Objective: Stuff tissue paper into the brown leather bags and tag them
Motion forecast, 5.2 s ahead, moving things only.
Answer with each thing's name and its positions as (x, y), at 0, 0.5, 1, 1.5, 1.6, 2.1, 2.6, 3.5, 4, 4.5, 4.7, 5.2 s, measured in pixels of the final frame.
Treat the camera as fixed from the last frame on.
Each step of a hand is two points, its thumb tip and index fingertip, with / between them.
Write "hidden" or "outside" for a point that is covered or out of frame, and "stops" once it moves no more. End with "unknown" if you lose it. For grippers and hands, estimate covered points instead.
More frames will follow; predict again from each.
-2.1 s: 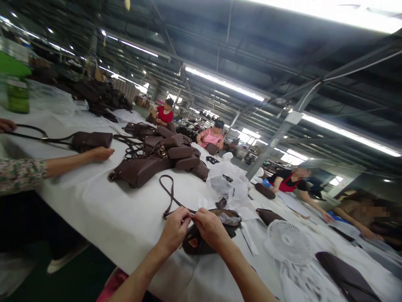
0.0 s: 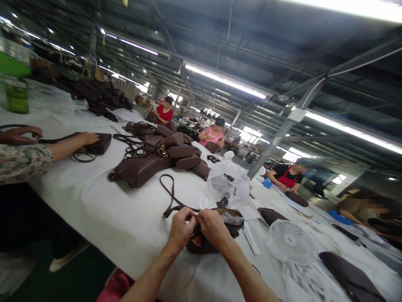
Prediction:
brown leather crossbody bag: (210, 233) (210, 233) (210, 234) (210, 233) (210, 233) (209, 236) (210, 236) (206, 236) (206, 236) (207, 236) (210, 239) (210, 243)
black hang tag with string: hidden hidden hidden hidden hidden (202, 233) (207, 227) (203, 207) (185, 215) (190, 225) (181, 221) (143, 241)
left hand: (193, 217)/(196, 222) (194, 215)/(196, 220) (193, 215)/(194, 221) (194, 217)/(194, 221) (195, 217)/(196, 219) (195, 225)/(193, 221) (189, 213)/(189, 214) (183, 213)/(181, 206) (175, 209)/(176, 199) (183, 229)/(194, 221) (181, 229)/(183, 215) (141, 244)/(134, 251)
right hand: (201, 217)/(198, 223) (200, 214)/(198, 221) (199, 214)/(196, 219) (201, 213)/(199, 217) (202, 212)/(199, 216) (207, 244)/(200, 224) (211, 235)/(212, 237) (201, 205)/(200, 205) (194, 219)/(189, 219) (191, 224)/(189, 223) (192, 226)/(188, 226) (215, 229)/(208, 222)

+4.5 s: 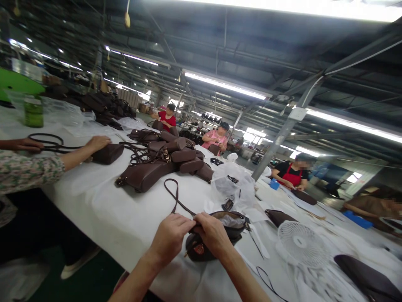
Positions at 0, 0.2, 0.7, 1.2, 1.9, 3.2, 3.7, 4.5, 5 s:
brown leather crossbody bag: (212, 237) (215, 240) (215, 244) (220, 245) (261, 281) (192, 253) (193, 251) (197, 252) (200, 246)
black hang tag with string: (195, 226) (186, 223) (150, 244) (181, 273) hidden (145, 255) (144, 256) hidden hidden
left hand: (189, 231)/(199, 223) (186, 231)/(188, 218) (148, 247)/(142, 254) (185, 205)/(189, 210) (231, 199)/(226, 196) (209, 161)/(203, 164) (207, 190)/(200, 189) (208, 203)/(205, 204) (204, 186)/(203, 191)
right hand: (196, 226)/(194, 226) (197, 228)/(193, 228) (220, 231)/(213, 224) (222, 235)/(214, 229) (248, 192)/(234, 183) (239, 214)/(233, 207) (208, 178)/(208, 179) (218, 168)/(219, 173) (209, 195)/(206, 199)

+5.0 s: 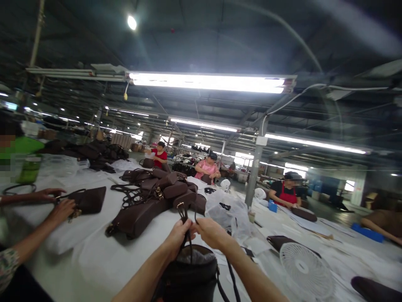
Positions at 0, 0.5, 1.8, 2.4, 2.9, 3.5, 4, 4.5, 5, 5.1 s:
brown leather crossbody bag: (190, 275) (195, 276) (193, 278) (195, 271) (195, 272) (188, 279) (183, 279) (185, 275) (180, 274) (179, 274)
black hang tag with string: hidden outside outside (169, 297) (167, 295) outside outside outside (147, 299) hidden
white plastic tie strip: hidden hidden hidden (243, 288) (234, 278) (218, 263) (194, 264) (176, 281) (201, 254) (191, 249)
left hand: (192, 217)/(193, 223) (171, 204)/(169, 211) (199, 246)/(197, 246) (195, 229)/(191, 233) (195, 229)/(190, 233) (190, 232)/(186, 234) (188, 231)/(184, 233) (185, 227)/(183, 231) (184, 228)/(183, 232) (186, 230)/(185, 235)
right hand: (198, 225)/(197, 231) (202, 237)/(200, 242) (199, 229)/(198, 229) outside (252, 290)/outside (222, 282)/(221, 284) (202, 279)/(200, 271) (185, 284)/outside (198, 240)/(196, 260) (191, 239)/(189, 260)

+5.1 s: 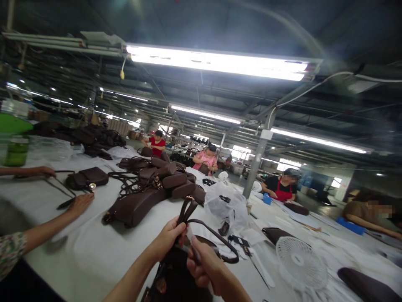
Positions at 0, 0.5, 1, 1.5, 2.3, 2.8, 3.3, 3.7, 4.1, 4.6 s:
brown leather crossbody bag: (181, 270) (185, 274) (185, 273) (188, 273) (192, 276) (192, 276) (191, 276) (194, 275) (198, 271) (195, 267)
white plastic tie strip: (193, 244) (193, 248) (204, 265) (201, 263) (201, 238) (198, 238) (198, 237) (200, 233) (202, 228) (198, 210)
left hand: (189, 225)/(186, 229) (194, 234)/(196, 234) (197, 237)/(192, 208) (194, 224)/(198, 230) (194, 231)/(200, 231) (192, 232)/(197, 230) (192, 233)/(194, 235) (193, 232)/(195, 235) (196, 234)/(199, 236) (196, 229)/(202, 227)
right hand: (192, 233)/(191, 255) (191, 230)/(188, 238) (196, 226)/(195, 234) (190, 230)/(190, 233) (202, 230)/(201, 240) (197, 233)/(199, 244) (197, 233)/(200, 241) (200, 224)/(197, 228) (205, 213)/(203, 218) (201, 224)/(201, 217)

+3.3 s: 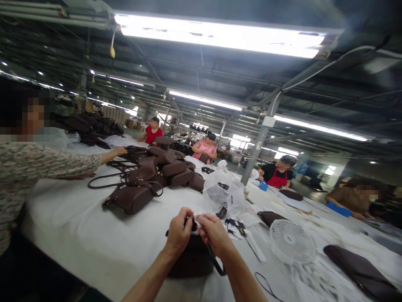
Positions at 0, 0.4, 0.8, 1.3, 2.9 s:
brown leather crossbody bag: (190, 256) (192, 255) (197, 252) (194, 248) (200, 247)
white plastic tie strip: (197, 221) (199, 218) (201, 213) (197, 197) (197, 225)
left hand: (191, 218)/(192, 220) (192, 217)/(193, 220) (195, 218)/(198, 220) (194, 214)/(200, 212) (192, 259)/(200, 260)
right hand: (196, 218)/(199, 225) (199, 209)/(195, 214) (203, 199)/(202, 204) (199, 210)/(200, 203) (214, 238)/(203, 237)

